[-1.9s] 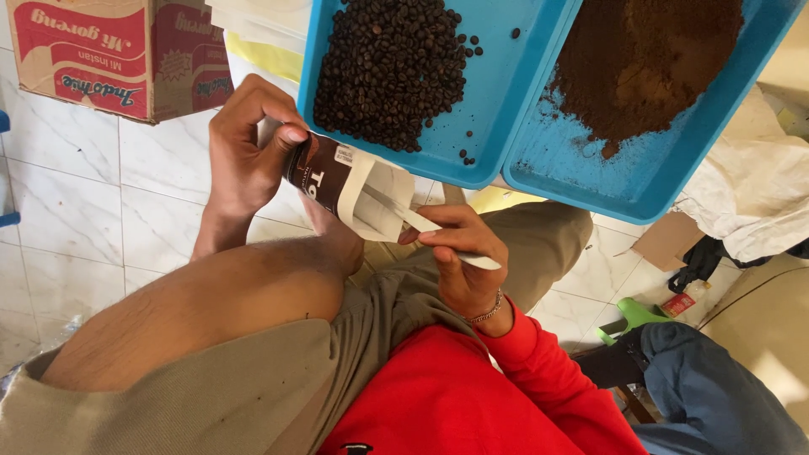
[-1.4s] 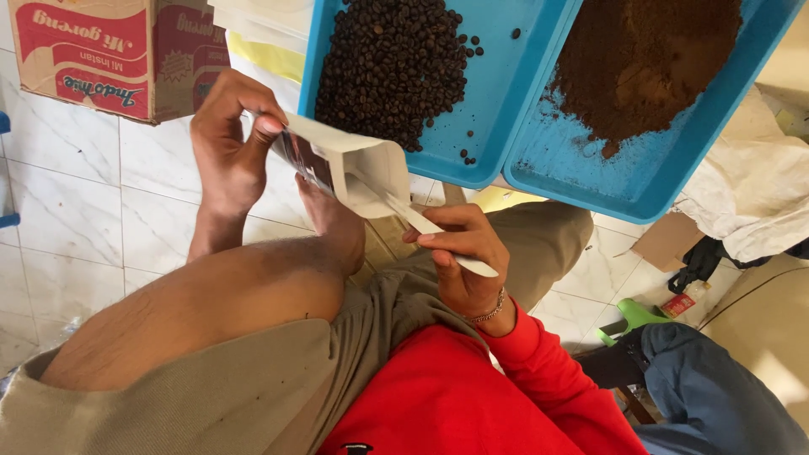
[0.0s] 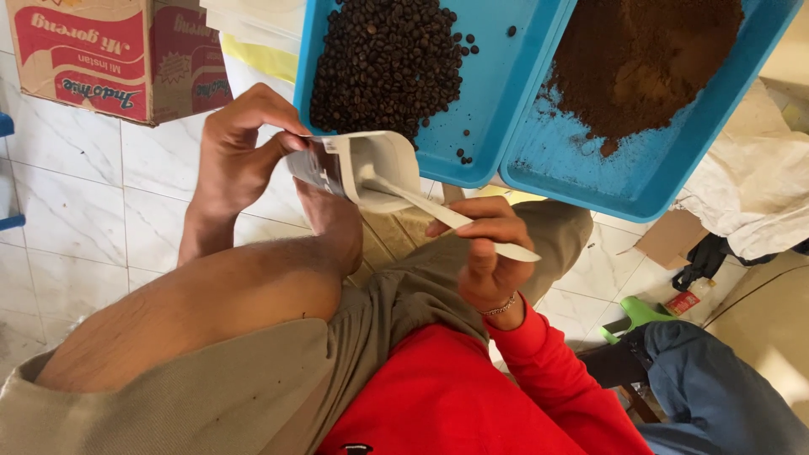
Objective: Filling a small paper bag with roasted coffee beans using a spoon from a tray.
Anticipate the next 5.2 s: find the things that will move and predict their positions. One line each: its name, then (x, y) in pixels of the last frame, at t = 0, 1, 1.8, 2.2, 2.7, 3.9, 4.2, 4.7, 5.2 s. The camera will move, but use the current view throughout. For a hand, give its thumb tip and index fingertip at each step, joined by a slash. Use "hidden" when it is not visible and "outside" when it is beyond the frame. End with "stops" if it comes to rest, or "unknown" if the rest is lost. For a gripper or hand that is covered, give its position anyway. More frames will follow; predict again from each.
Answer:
brown and white Toraja coffee pouch: (353, 168) (323, 134) (324, 128) (329, 121) (325, 116) (324, 119) (336, 124) (335, 126) (328, 117)
long metal spoon: (442, 214) (522, 86) (509, 88) (503, 130) (439, 169) (499, 118) (518, 122) (439, 195) (567, 94)
left hand: (311, 132)/(306, 134) (262, 112)/(258, 110) (264, 102)/(261, 112) (272, 98)/(271, 108) (258, 101)/(269, 106) (265, 98)/(266, 108) (281, 104)/(279, 111) (280, 105)/(282, 113) (265, 101)/(271, 107)
right hand: (486, 243)/(459, 228) (546, 135)/(544, 103) (554, 140)/(540, 110) (585, 195)/(554, 161) (503, 252)/(476, 227) (540, 155)/(526, 136) (583, 177)/(562, 155) (484, 258)/(463, 231) (598, 150)/(593, 123)

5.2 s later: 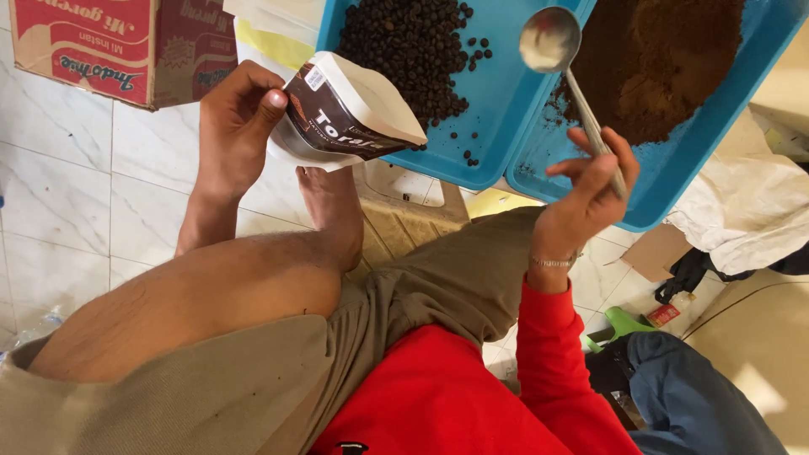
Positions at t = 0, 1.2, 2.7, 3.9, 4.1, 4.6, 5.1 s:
brown and white Toraja coffee pouch: (344, 112) (351, 119) (335, 113) (343, 121) (354, 129) (356, 133) (348, 118)
long metal spoon: (580, 104) (513, 147) (505, 116) (503, 136) (531, 142) (450, 195) (543, 115)
left hand: (284, 92)/(286, 99) (299, 93)/(297, 101) (276, 89)/(279, 96) (289, 93)/(290, 100) (307, 102)/(304, 109) (315, 102)/(308, 111) (293, 94)/(293, 103)
right hand: (609, 159)/(603, 134) (585, 202)/(564, 180) (526, 165)/(519, 144) (533, 178)/(520, 167) (574, 192)/(556, 175) (483, 241)/(457, 219) (562, 183)/(551, 155)

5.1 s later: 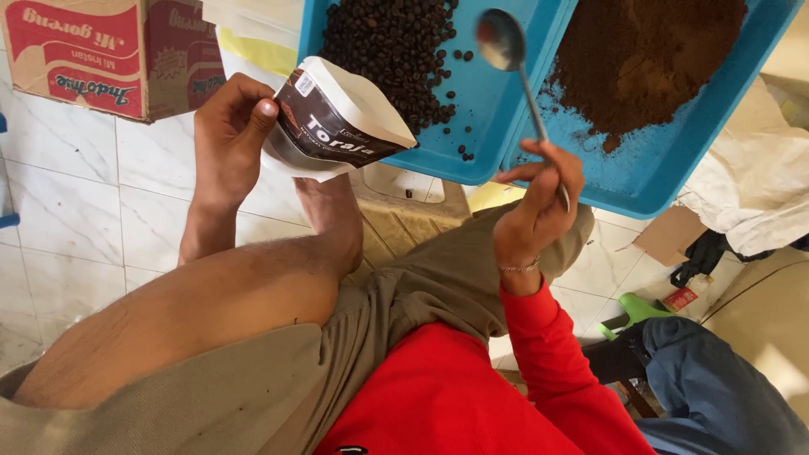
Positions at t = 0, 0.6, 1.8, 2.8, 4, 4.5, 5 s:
brown and white Toraja coffee pouch: (334, 120) (331, 118) (335, 122) (322, 111) (322, 110) stops
long metal spoon: (531, 106) (480, 119) (428, 183) (509, 142) (489, 147) (476, 150) (465, 149)
left hand: (275, 100)/(278, 108) (272, 98)/(277, 105) (282, 100)/(285, 108) (260, 94)/(264, 105) (258, 93)/(262, 104) (256, 93)/(261, 101) (251, 91)/(257, 97)
right hand: (554, 176)/(542, 147) (496, 164)/(487, 146) (461, 237)/(440, 212) (529, 163)/(511, 150) (520, 143)/(503, 147) (500, 152)/(486, 153) (490, 156)/(482, 153)

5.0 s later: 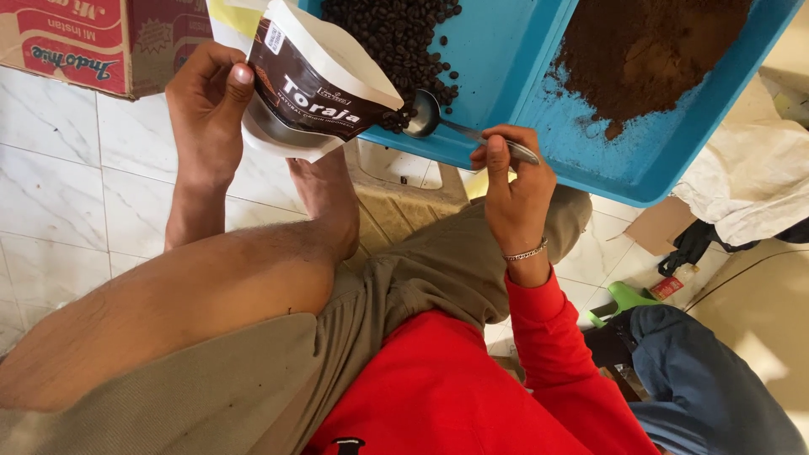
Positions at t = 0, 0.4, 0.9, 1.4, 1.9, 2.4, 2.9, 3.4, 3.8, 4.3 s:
brown and white Toraja coffee pouch: (316, 85) (315, 84) (336, 112) (349, 124) (352, 138) (363, 145) (375, 145) (370, 173) (365, 190) (357, 174)
long metal spoon: (470, 133) (483, 135) (531, 128) (439, 173) (415, 201) (423, 226) (439, 296) (429, 302) (423, 287) (425, 310)
left hand: (247, 66)/(252, 73) (246, 64)/(251, 72) (285, 82)/(280, 89) (301, 92)/(295, 97) (303, 100)/(298, 108) (313, 106)/(310, 115) (312, 100)/(321, 97) (313, 102)/(327, 100) (301, 121)/(310, 114) (310, 97)/(315, 106)
right hand: (496, 141)/(486, 137) (525, 144)/(508, 140) (605, 155)/(579, 146) (457, 192)/(439, 181) (421, 219)/(406, 209) (446, 285)/(429, 268) (462, 375)/(459, 386) (459, 407)/(437, 379) (437, 358)/(440, 362) (451, 380)/(441, 381)

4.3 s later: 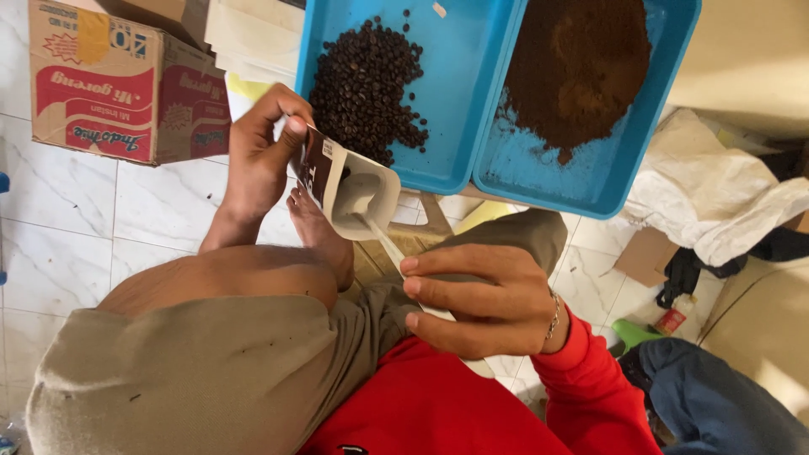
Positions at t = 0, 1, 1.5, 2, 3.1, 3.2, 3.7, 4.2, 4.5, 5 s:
brown and white Toraja coffee pouch: (344, 182) (363, 208) (372, 211) (370, 215) (359, 164) (358, 153) (304, 151) (258, 137) (273, 146) (259, 120)
long metal spoon: (398, 258) (392, 245) (391, 240) (389, 256) (523, 150) (555, 87) (493, 110) (488, 120) stops
left hand: (304, 119)/(308, 133) (333, 160)/(336, 161) (339, 167)/(336, 165) (339, 170)/(340, 168) (304, 134)/(305, 133) (301, 128)/(300, 129) (237, 113)/(239, 119) (205, 110)/(196, 119) (229, 118)/(222, 125) (201, 105)/(196, 115)
right hand: (422, 311)/(417, 321) (423, 319)/(407, 307) (424, 316)/(411, 304) (418, 318)/(407, 302) (691, 277)/(707, 229) (639, 163)/(628, 132) (540, 132)/(533, 117) (538, 143)/(528, 130) stops

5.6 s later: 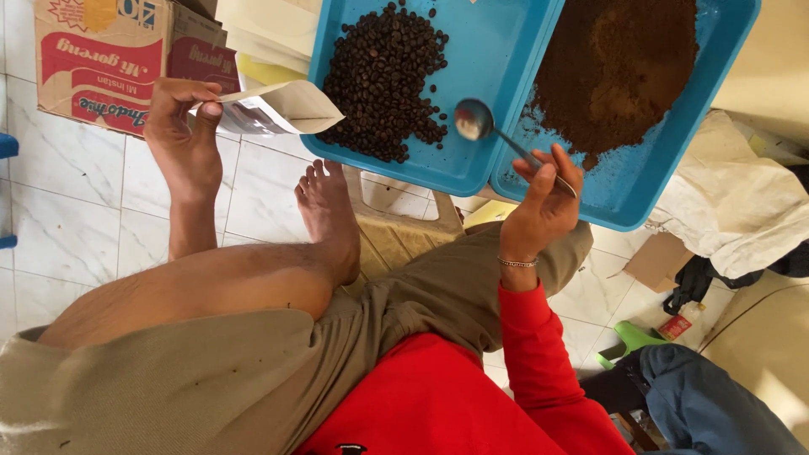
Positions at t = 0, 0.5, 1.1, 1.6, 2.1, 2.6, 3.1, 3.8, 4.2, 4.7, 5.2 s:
brown and white Toraja coffee pouch: (276, 109) (275, 111) (314, 168) (350, 163) (346, 153) (334, 142) (333, 142) (343, 147) (343, 147) (336, 142) (336, 143)
long metal spoon: (514, 147) (490, 158) (489, 147) (527, 173) (472, 182) (513, 149) (473, 131) (515, 148) (440, 200) (531, 122) (490, 124)
left hand: (216, 95)/(211, 98) (214, 93)/(209, 100) (271, 125)/(275, 122) (316, 130)/(319, 129) (308, 123)/(312, 126) (289, 113)/(296, 120) (285, 114)/(293, 121) (303, 118)/(306, 122) (300, 115)/(304, 120) (291, 114)/(299, 119) (290, 115)/(296, 121)
right hand: (552, 169)/(556, 148) (523, 165)/(523, 147) (539, 161)/(522, 153) (632, 222)/(594, 195) (572, 291)/(533, 251) (551, 156)/(540, 156) (509, 144)/(499, 139) (611, 197)/(582, 175) (465, 259)/(449, 236) (584, 168)/(567, 148) (511, 144)/(504, 133)

